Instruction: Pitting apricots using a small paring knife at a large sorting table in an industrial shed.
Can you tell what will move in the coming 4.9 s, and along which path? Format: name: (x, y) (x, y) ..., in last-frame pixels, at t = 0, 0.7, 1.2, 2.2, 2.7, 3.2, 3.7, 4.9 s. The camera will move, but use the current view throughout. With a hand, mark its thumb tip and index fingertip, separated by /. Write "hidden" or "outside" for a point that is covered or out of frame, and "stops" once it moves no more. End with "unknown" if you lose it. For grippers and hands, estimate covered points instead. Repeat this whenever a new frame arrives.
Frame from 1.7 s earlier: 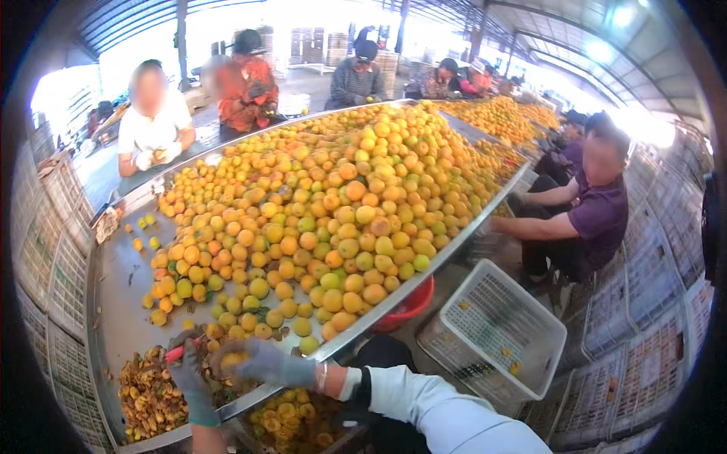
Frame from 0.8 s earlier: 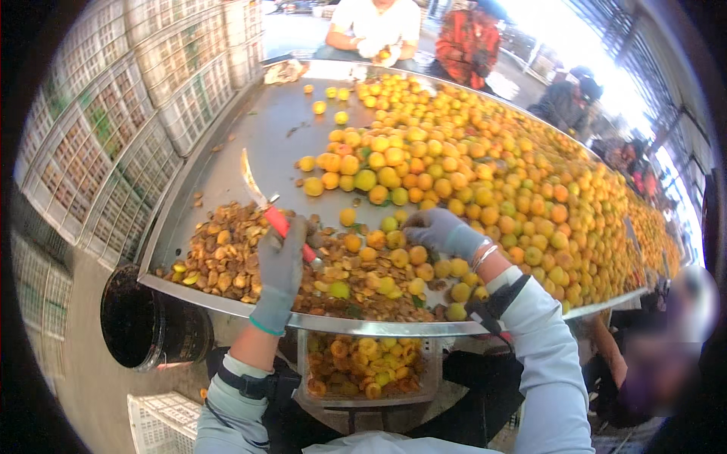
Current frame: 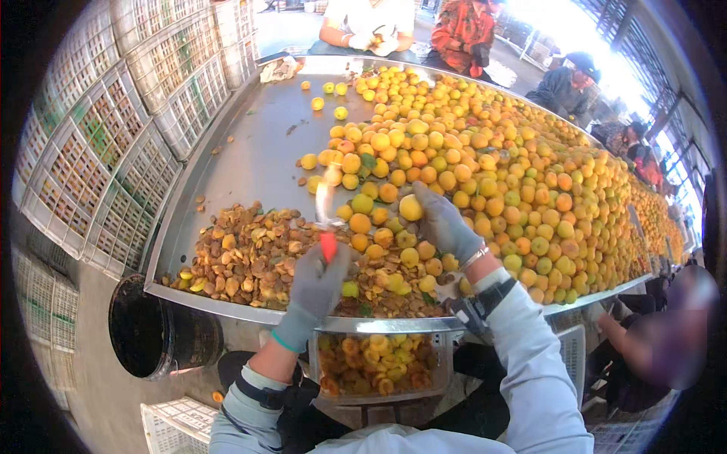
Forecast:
red-handled paring knife: (327, 230) (408, 286) (403, 299) (383, 300) (407, 311) (411, 314) (419, 313) (391, 249)
yellow apricot: (411, 208) (434, 260) (433, 282) (422, 293) (439, 304) (447, 307) (417, 328) (406, 275)
left hand: (341, 247)/(346, 256) (405, 304)/(398, 305) (405, 314)/(394, 305) (391, 314)/(392, 309) (405, 327)/(394, 317) (404, 333)/(394, 320) (416, 331)/(410, 306) (400, 268)/(410, 266)
right hand: (421, 181)/(404, 195) (470, 236)/(428, 237) (468, 257)/(421, 264) (405, 302)/(416, 276) (425, 320)/(437, 278) (429, 321)/(441, 282) (422, 313)/(416, 290) (412, 271)/(419, 265)

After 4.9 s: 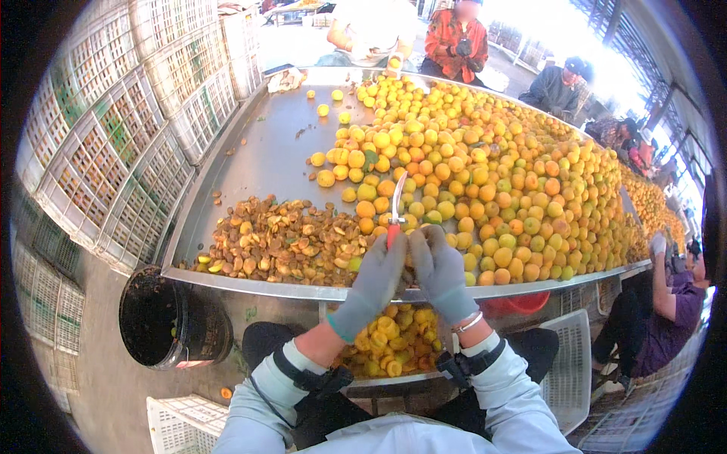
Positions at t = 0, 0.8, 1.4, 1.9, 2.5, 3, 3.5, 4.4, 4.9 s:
red-handled paring knife: (394, 222) (372, 209) (375, 243) (349, 306) (323, 280) (282, 230) (282, 232) (408, 267) (402, 276)
yellow apricot: (409, 245) (395, 260) (455, 293) (423, 299) (396, 263) (353, 268) hidden hidden hidden
left hand: (403, 237)/(412, 238) (372, 213)/(393, 226) (393, 261)/(403, 270) (405, 320)/(411, 308) (381, 284)/(383, 271) (322, 216)/(320, 212) (331, 227)/(332, 224) (405, 288)/(401, 286) (400, 295)/(393, 292)
right hand: (414, 239)/(420, 238) (395, 253)/(394, 242) (472, 274)/(443, 285) (428, 285)/(405, 290) (410, 242)/(380, 257) (364, 254)/(345, 255) (436, 264)/(439, 249) (443, 254)/(430, 229) (453, 254)/(429, 235)

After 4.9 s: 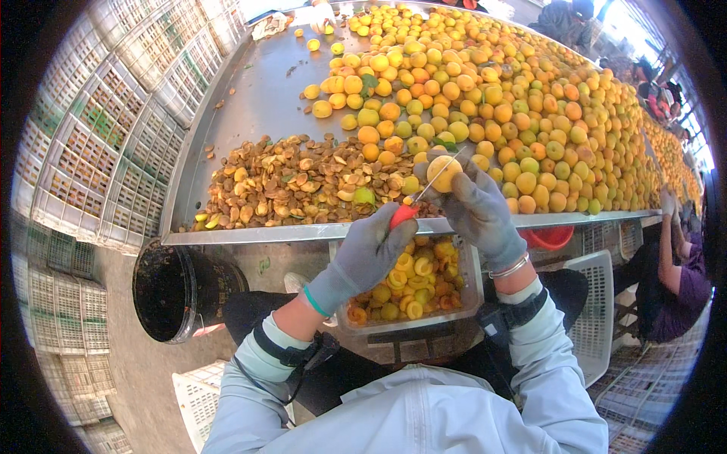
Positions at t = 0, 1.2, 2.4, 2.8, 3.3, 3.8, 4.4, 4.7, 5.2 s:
red-handled paring knife: (413, 204) (414, 213) (414, 212) (416, 195) (388, 155) (343, 199) (332, 234) (312, 201) (291, 166)
pale orange apricot: (444, 174) (437, 193) (441, 196) (424, 219) (449, 202) (445, 215) (424, 226) (405, 194) (371, 248)
left hand: (413, 227)/(404, 224) (410, 234)/(397, 230) (410, 236)/(404, 225) (431, 218)/(419, 195) (398, 178)/(420, 187) (402, 212)/(411, 196) (394, 246)/(396, 233) (376, 200)/(375, 187) (330, 147)/(330, 139)
right hand: (471, 173)/(440, 153) (432, 203)/(435, 168) (436, 208)/(428, 182) (428, 206)/(404, 211) (464, 187)/(435, 172) (454, 187)/(431, 215) (420, 198)/(410, 218) (418, 187)/(391, 189) (380, 236)/(362, 219)

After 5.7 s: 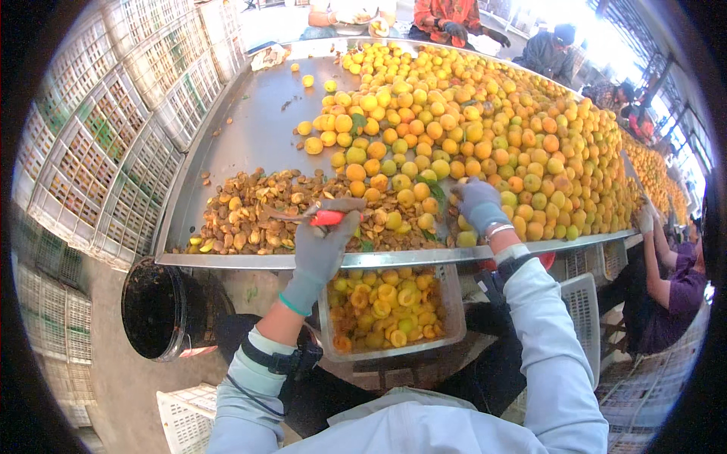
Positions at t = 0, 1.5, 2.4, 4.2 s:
red-handled paring knife: (314, 217) (398, 247) (380, 234) (407, 245)
yellow-orange apricot: (459, 194) (419, 224) (382, 215) (405, 263)
left hand: (355, 217)/(355, 206) (400, 263)/(386, 262) (381, 250)/(365, 246) (415, 268)/(404, 246)
right hand: (464, 201)/(459, 190) (442, 212)/(422, 204) (400, 217)/(383, 196) (408, 255)/(394, 229)

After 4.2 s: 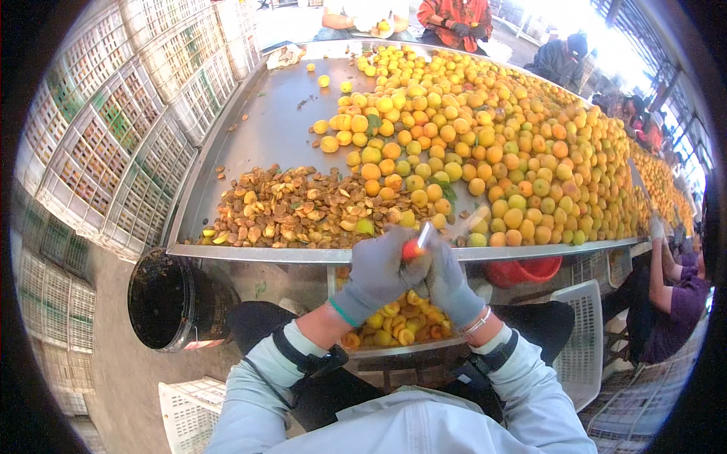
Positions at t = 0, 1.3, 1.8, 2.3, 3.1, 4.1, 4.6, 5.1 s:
red-handled paring knife: (420, 243) (409, 216) (339, 240) (345, 244) (326, 207) (305, 214) (281, 209) (290, 205)
yellow-orange apricot: (420, 259) (410, 258) (417, 245) (413, 240) (400, 219) (397, 271) hidden hidden
left hand: (428, 265)/(418, 243) (409, 244)/(413, 234) (396, 243)/(400, 229) (399, 246)/(398, 232) (382, 214)/(380, 204) (353, 202)/(353, 193) (328, 192)/(327, 184) (339, 194)/(341, 187)
right hand: (421, 252)/(408, 227) (431, 230)/(393, 229) (400, 254)/(408, 226) (414, 228)/(404, 218) (403, 211)/(402, 199) (397, 254)/(385, 243) (398, 254)/(384, 243) (364, 165)/(370, 160)

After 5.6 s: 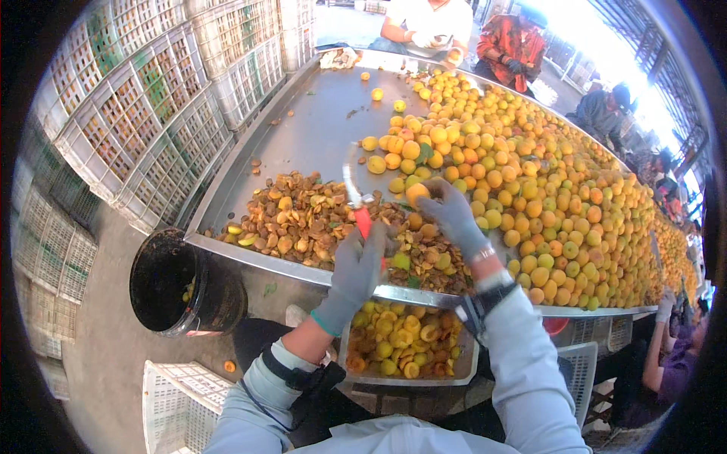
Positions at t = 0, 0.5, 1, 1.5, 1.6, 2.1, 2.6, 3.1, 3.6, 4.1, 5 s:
red-handled paring knife: (359, 208) (438, 273) (443, 288) (446, 299) (445, 294) (443, 294) (441, 297) (461, 312) (456, 287) (376, 208) (157, 226)
orange apricot: (418, 194) (482, 261) (481, 268) (482, 288) (477, 285) (471, 284) (471, 285) (445, 317) (451, 304) (438, 273) hidden
left hand: (379, 229)/(388, 241) (438, 298)/(432, 296) (446, 309)/(438, 304) (439, 311)/(430, 300) (439, 311)/(431, 300) (435, 312)/(427, 299) (435, 313)/(427, 300) (447, 333)/(457, 289) (447, 297)/(443, 283) (381, 217)/(411, 240) (167, 245)/(162, 241)
right hand: (415, 202)/(420, 190) (506, 262)/(479, 237) (504, 272)/(475, 245) (489, 290)/(472, 263) (473, 292)/(476, 262) (452, 302)/(472, 260) (460, 298)/(474, 264) (442, 317)/(429, 296) (469, 285)/(448, 278) (456, 261)/(432, 261) (402, 332)/(396, 324)

